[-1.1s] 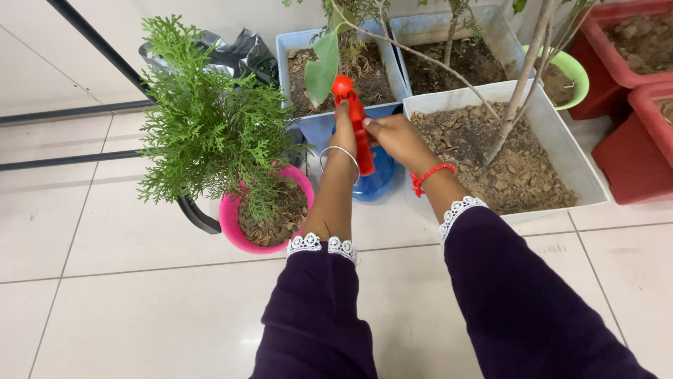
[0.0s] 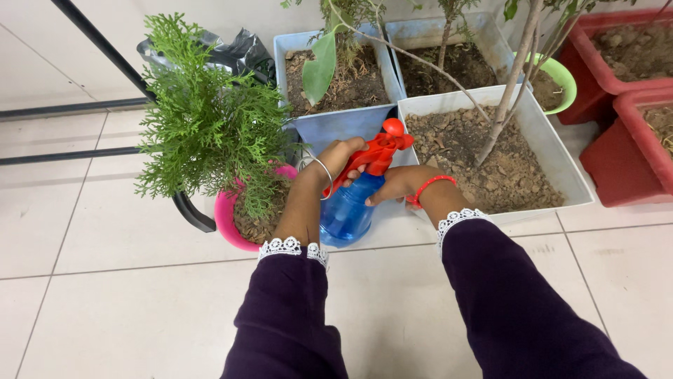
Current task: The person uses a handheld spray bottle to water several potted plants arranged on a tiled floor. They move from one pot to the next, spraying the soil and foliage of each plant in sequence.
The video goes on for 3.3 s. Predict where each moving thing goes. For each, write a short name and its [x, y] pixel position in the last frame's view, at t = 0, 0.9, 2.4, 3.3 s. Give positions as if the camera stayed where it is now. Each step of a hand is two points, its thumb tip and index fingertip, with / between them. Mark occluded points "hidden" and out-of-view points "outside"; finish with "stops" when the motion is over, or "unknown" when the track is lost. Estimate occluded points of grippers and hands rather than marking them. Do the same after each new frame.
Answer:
left hand: [365, 142]/[362, 167] [362, 129]/[365, 159] [386, 150]/[369, 181] [384, 141]/[379, 171]
right hand: [369, 208]/[380, 193] [363, 183]/[376, 171] [410, 115]/[411, 97] [369, 130]/[386, 125]

